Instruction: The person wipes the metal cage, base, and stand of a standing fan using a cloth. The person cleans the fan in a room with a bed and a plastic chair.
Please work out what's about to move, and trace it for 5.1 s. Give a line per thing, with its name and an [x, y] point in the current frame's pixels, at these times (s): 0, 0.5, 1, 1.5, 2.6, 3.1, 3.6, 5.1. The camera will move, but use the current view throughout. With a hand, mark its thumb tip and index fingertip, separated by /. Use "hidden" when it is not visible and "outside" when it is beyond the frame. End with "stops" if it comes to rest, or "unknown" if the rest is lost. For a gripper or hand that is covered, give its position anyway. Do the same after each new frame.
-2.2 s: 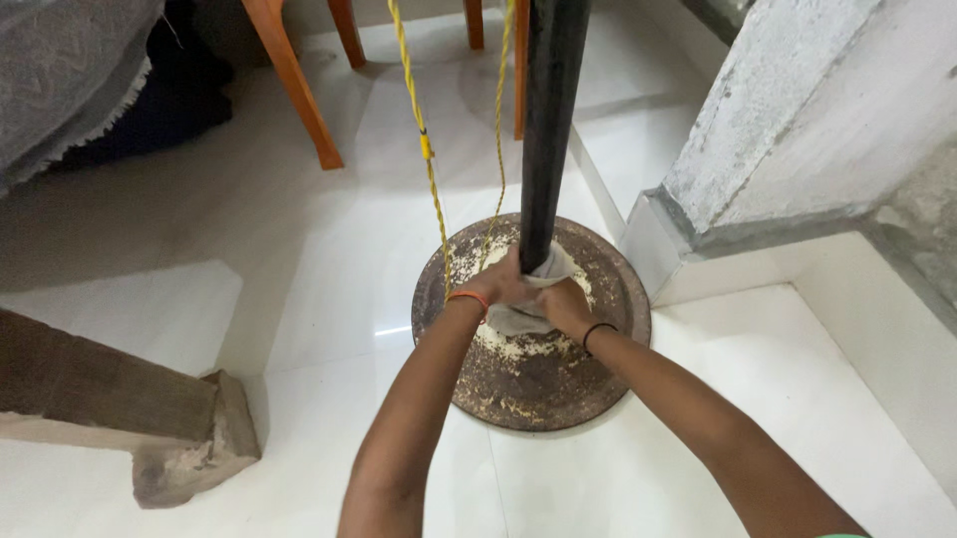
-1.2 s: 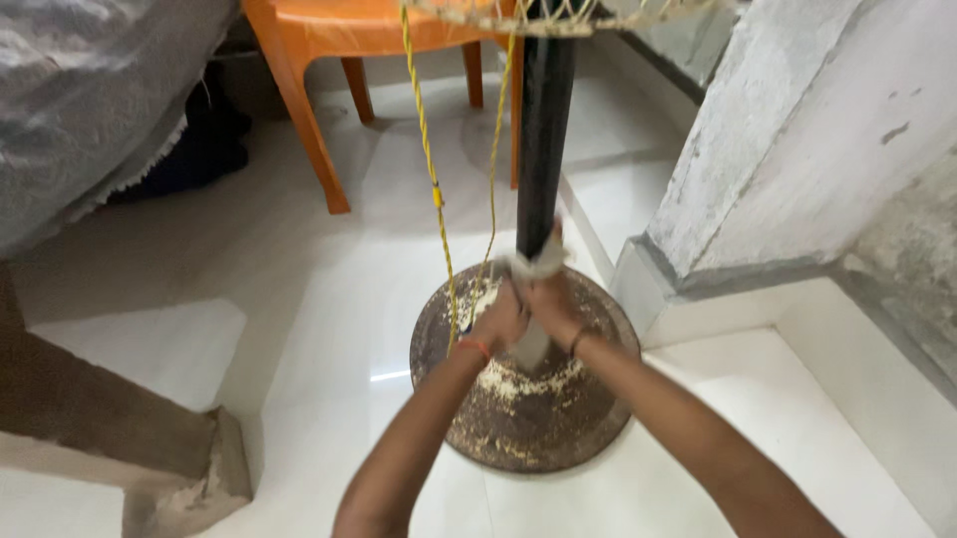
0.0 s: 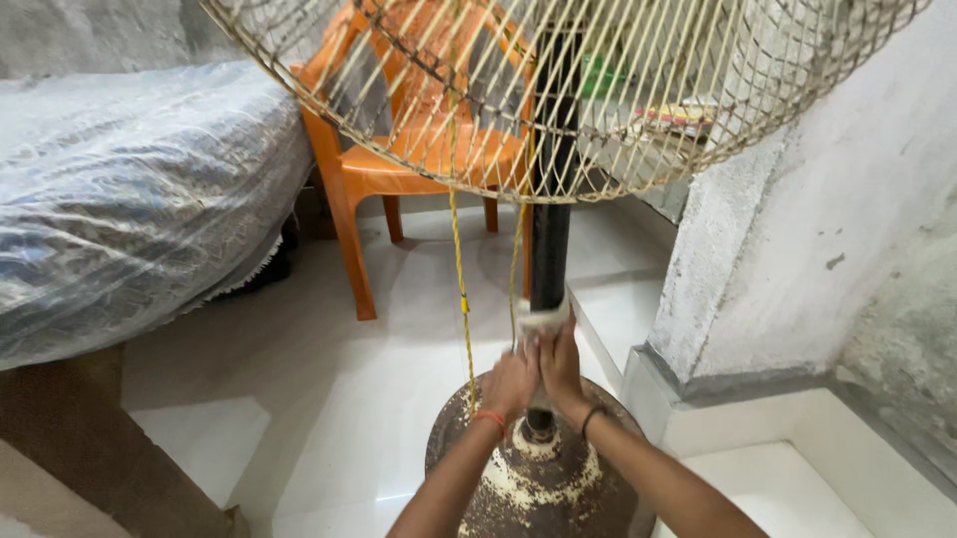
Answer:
beige cleaning cloth: [540, 329] [540, 326] [531, 324] [525, 264] [555, 259] [523, 252] [537, 327] [526, 411]
left hand: [530, 334]/[528, 337] [529, 289]/[526, 288] [525, 338]/[528, 330] [499, 248]/[514, 233] [550, 296]/[516, 242] [530, 291]/[506, 246] [538, 372]/[526, 350] [516, 445]/[506, 432]
right hand: [543, 325]/[561, 300] [537, 288]/[570, 256] [520, 333]/[559, 291] [523, 232]/[545, 187] [515, 239]/[539, 190] [510, 249]/[552, 194] [511, 336]/[530, 293] [528, 420]/[542, 389]

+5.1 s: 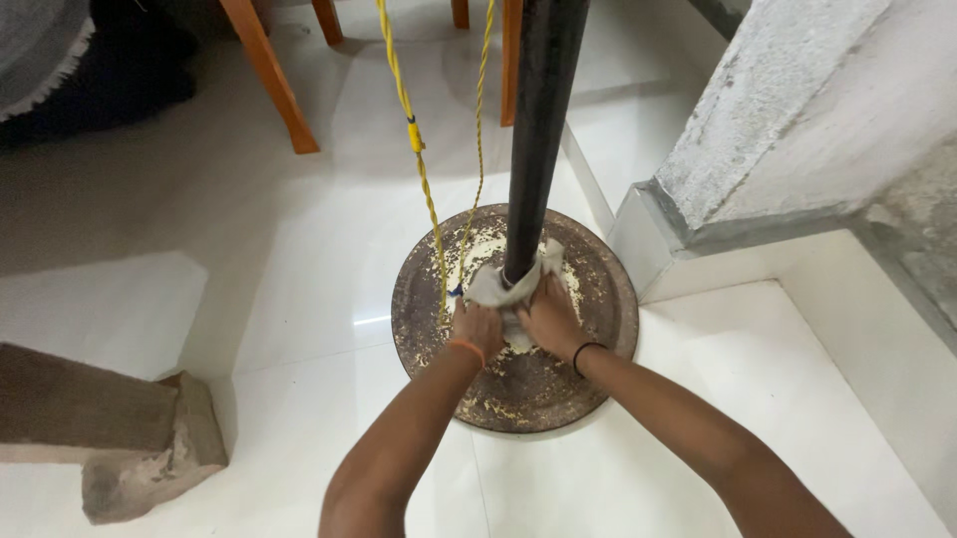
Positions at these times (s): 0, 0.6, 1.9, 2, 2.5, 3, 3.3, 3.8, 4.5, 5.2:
beige cleaning cloth: [513, 294] [535, 341] [519, 358] [513, 357] [486, 333] [568, 368] [596, 312] [596, 299] [491, 336] [453, 313]
left hand: [502, 329]/[491, 314] [525, 368]/[500, 352] [512, 368]/[500, 336] [505, 355]/[495, 324] [475, 328]/[465, 307] [564, 385]/[557, 351] [593, 346]/[582, 297] [597, 323]/[600, 283] [481, 338]/[474, 301] [448, 309]/[436, 289]
right hand: [515, 306]/[532, 271] [529, 362]/[559, 318] [515, 400]/[511, 348] [506, 391]/[506, 339] [473, 364]/[475, 318] [562, 390]/[561, 355] [579, 321]/[578, 295] [588, 312]/[593, 284] [478, 365]/[475, 322] [457, 338]/[451, 296]

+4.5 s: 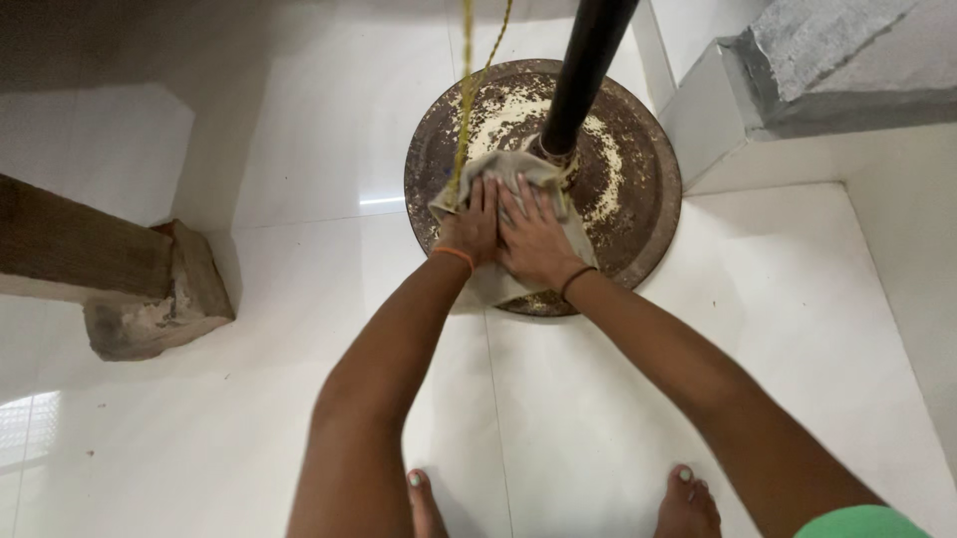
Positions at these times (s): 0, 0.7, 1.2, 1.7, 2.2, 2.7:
beige cleaning cloth: [508, 217] [466, 184] [517, 270] [596, 261] [621, 195] [636, 219]
left hand: [495, 217]/[493, 172] [460, 179]/[448, 152] [518, 290]/[504, 244] [594, 283]/[612, 234] [627, 235]/[627, 178] [633, 251]/[653, 206]
right hand: [491, 248]/[492, 198] [468, 215]/[465, 163] [519, 309]/[518, 262] [595, 255]/[604, 218] [617, 185]/[609, 159] [635, 226]/[646, 183]

